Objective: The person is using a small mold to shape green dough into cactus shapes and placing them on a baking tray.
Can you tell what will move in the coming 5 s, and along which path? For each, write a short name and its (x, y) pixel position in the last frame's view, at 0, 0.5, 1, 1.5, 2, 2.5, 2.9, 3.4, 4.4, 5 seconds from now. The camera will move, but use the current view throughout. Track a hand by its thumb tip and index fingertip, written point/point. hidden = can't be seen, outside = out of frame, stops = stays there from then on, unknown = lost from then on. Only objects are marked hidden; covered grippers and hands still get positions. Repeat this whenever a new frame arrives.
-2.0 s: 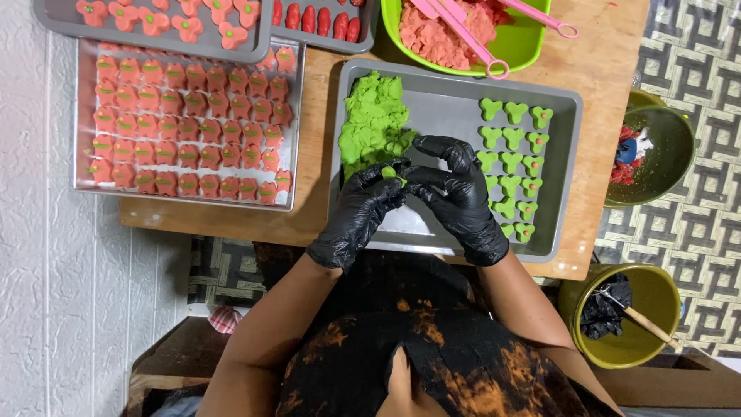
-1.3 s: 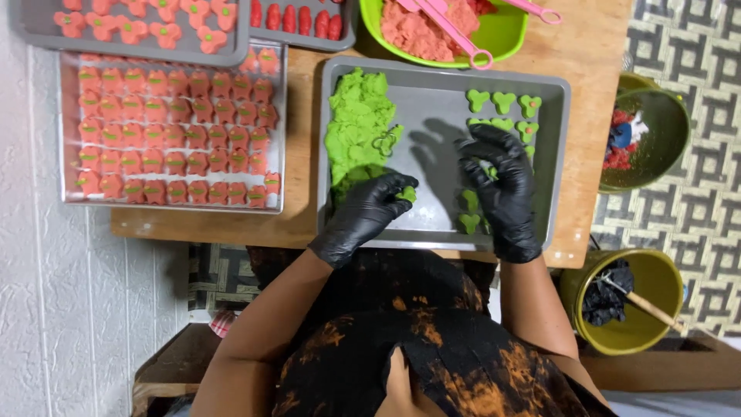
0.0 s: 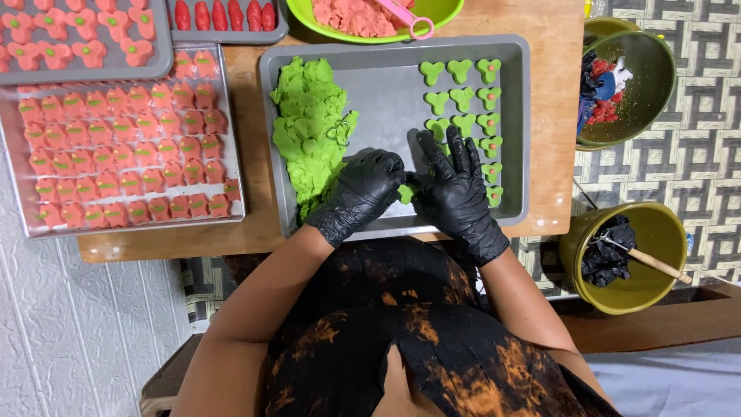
small green dough piece: (405, 193) (406, 133) (400, 78) stops
left hand: (398, 191)/(399, 181) (392, 162)/(397, 128) (390, 165)/(394, 127) (410, 147)/(405, 108) (412, 145)/(406, 105) (423, 136)/(410, 99) (408, 163)/(402, 122) (294, 147)/(291, 115) (353, 174)/(325, 116) (299, 133)/(328, 115)
right hand: (416, 188)/(403, 173) (415, 143)/(412, 118) (413, 87)/(406, 66) (408, 103)/(418, 96) (408, 96)/(413, 87) (413, 106)/(415, 88) (403, 104)/(389, 88) (331, 144)/(330, 128) (341, 167)/(339, 142) (333, 172)/(319, 159)

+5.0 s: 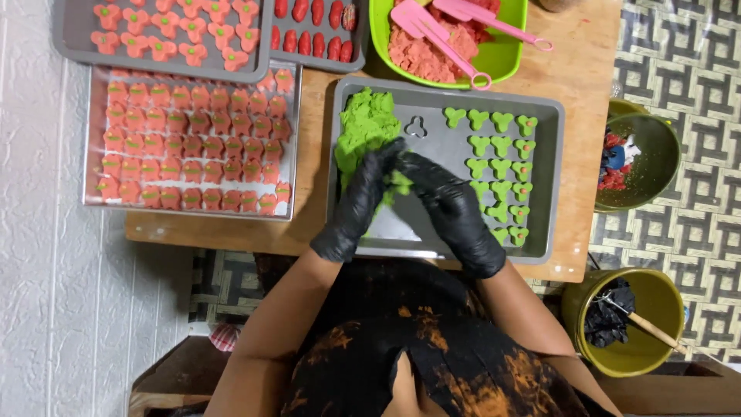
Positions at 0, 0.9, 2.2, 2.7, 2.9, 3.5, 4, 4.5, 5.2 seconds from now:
small green dough piece: (399, 182) (378, 163) (401, 160) (385, 178) (377, 178) (374, 183) (428, 186) (435, 193) hidden
left hand: (377, 148)/(401, 139) (355, 138)/(379, 136) (384, 133)/(394, 139) (389, 146)/(405, 141) (363, 135)/(389, 146) (366, 140)/(388, 150) (433, 177)/(425, 161) (439, 191)/(441, 176) (476, 208)/(477, 138)
right hand: (407, 186)/(397, 172) (405, 177)/(399, 157) (437, 179)/(438, 177) (401, 190)/(404, 179) (413, 191)/(409, 180) (472, 184)/(468, 170) (485, 179)/(479, 168) (503, 165)/(500, 153) (541, 161)/(542, 149)

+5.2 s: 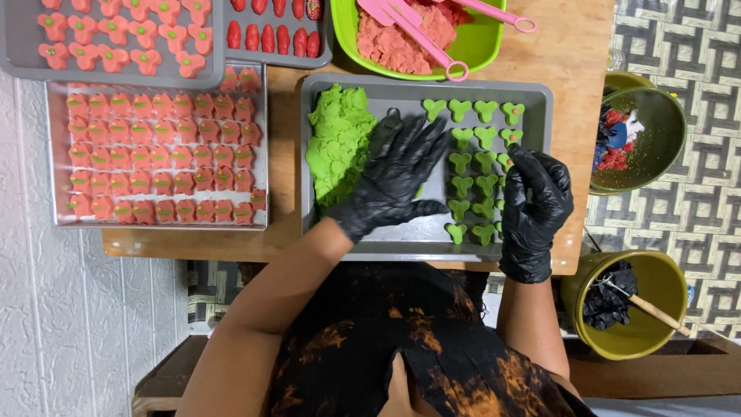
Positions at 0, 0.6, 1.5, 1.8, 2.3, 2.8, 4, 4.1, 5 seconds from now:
small metal dough cutter: (391, 117) (391, 117) (400, 176) (405, 182) stops
left hand: (452, 213)/(451, 138) (471, 194)/(463, 130) (393, 191)/(381, 143) (399, 199)/(405, 166) (399, 194)/(406, 164) (415, 172)/(407, 131) (391, 217)/(398, 187) stops
right hand: (516, 164)/(517, 151) (544, 159)/(547, 143) (415, 186)/(417, 166) (412, 195)/(411, 171) (417, 189)/(415, 171) (418, 188)/(412, 170) (432, 180)/(426, 144) (435, 178)/(432, 147) (411, 158)/(412, 131)

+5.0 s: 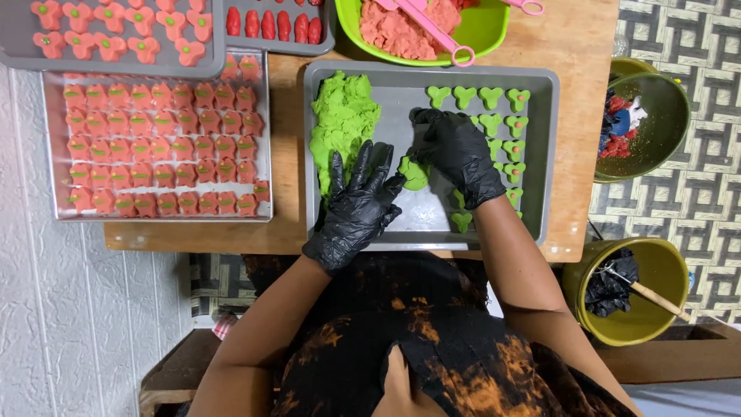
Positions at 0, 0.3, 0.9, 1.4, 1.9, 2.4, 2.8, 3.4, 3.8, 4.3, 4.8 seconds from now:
small metal dough cutter: (413, 170) (413, 170) (413, 170) (411, 169) (414, 168) (414, 171) (414, 171) (414, 171) (415, 188) (412, 179) (405, 175)
small green dough piece: (413, 173) (413, 173) (413, 173) (410, 170) (413, 169) (414, 172) (414, 171) (414, 171) (413, 189) (413, 180) (405, 176)
left hand: (397, 209)/(405, 177) (396, 209)/(403, 177) (400, 206)/(406, 175) (388, 183)/(402, 142) (404, 189)/(413, 140) (403, 181)/(417, 148) (397, 163)/(403, 133) (401, 167)/(406, 140) (388, 165)/(401, 137) (415, 178)/(416, 156) (408, 181)/(406, 150)
right hand: (419, 146)/(420, 118) (419, 151)/(418, 122) (420, 150)/(420, 114) (399, 189)/(416, 134) (417, 191)/(419, 136) (429, 177)/(421, 143) (409, 151)/(404, 121) (412, 184)/(411, 140) (411, 196)/(411, 165) (418, 189)/(422, 160) (421, 186)/(411, 163)

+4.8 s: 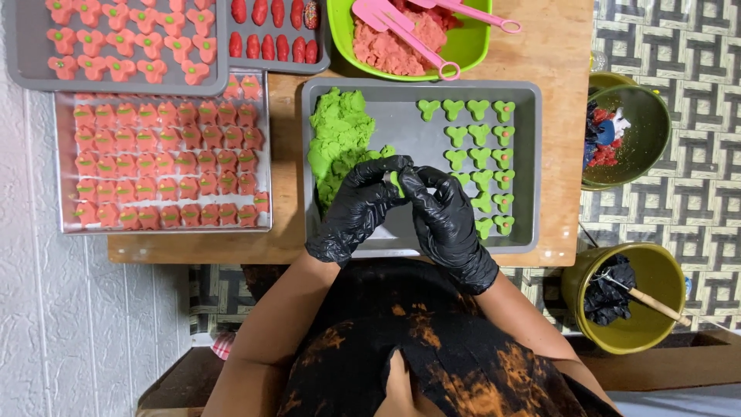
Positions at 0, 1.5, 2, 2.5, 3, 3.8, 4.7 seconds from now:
small metal dough cutter: (396, 183) (398, 175) (393, 182) (384, 171) (374, 220) stops
small green dough piece: (396, 183) (397, 173) (392, 180) (376, 180) (351, 168) (429, 135) (433, 137)
left hand: (399, 188)/(396, 159) (403, 185)/(397, 156) (411, 190)/(404, 159) (375, 155)/(385, 145) (331, 150)/(347, 128) (376, 165)/(381, 142) (419, 145)/(424, 130)
right hand: (410, 190)/(400, 169) (406, 180)/(421, 144) (401, 178)/(421, 142) (396, 182)/(395, 174) (375, 191)/(379, 165) (435, 148)/(443, 131) (477, 134)/(478, 116)

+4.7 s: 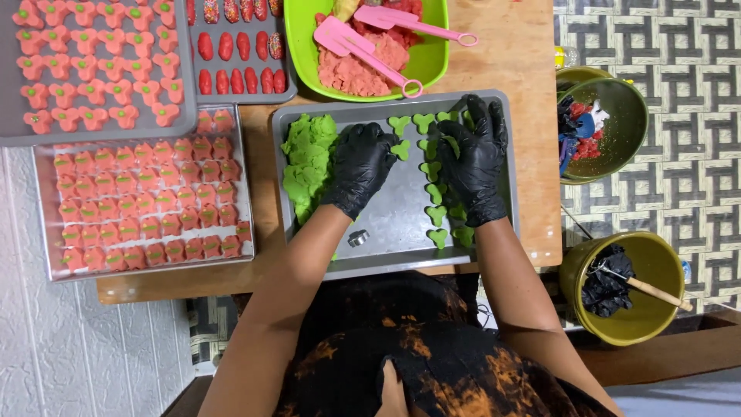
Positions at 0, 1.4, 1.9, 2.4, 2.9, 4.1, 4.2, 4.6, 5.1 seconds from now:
green dough lump: hidden hidden hidden hidden hidden (327, 200) (335, 180) (312, 194) (311, 198)
left hand: (390, 159)/(393, 144) (385, 132)/(388, 132) (380, 126)/(384, 124) (301, 170)/(302, 145) (317, 174)/(317, 148) (309, 159)/(330, 192) (317, 155)/(331, 153) (311, 167)/(314, 151) (290, 159)/(306, 176)
right hand: (442, 145)/(440, 128) (442, 143)/(440, 128) (441, 141)/(437, 127) (339, 206)/(333, 180) (334, 217)/(334, 209) (355, 206)/(349, 202) (360, 204)/(355, 197) (353, 201)/(349, 194) (355, 202)/(343, 196)

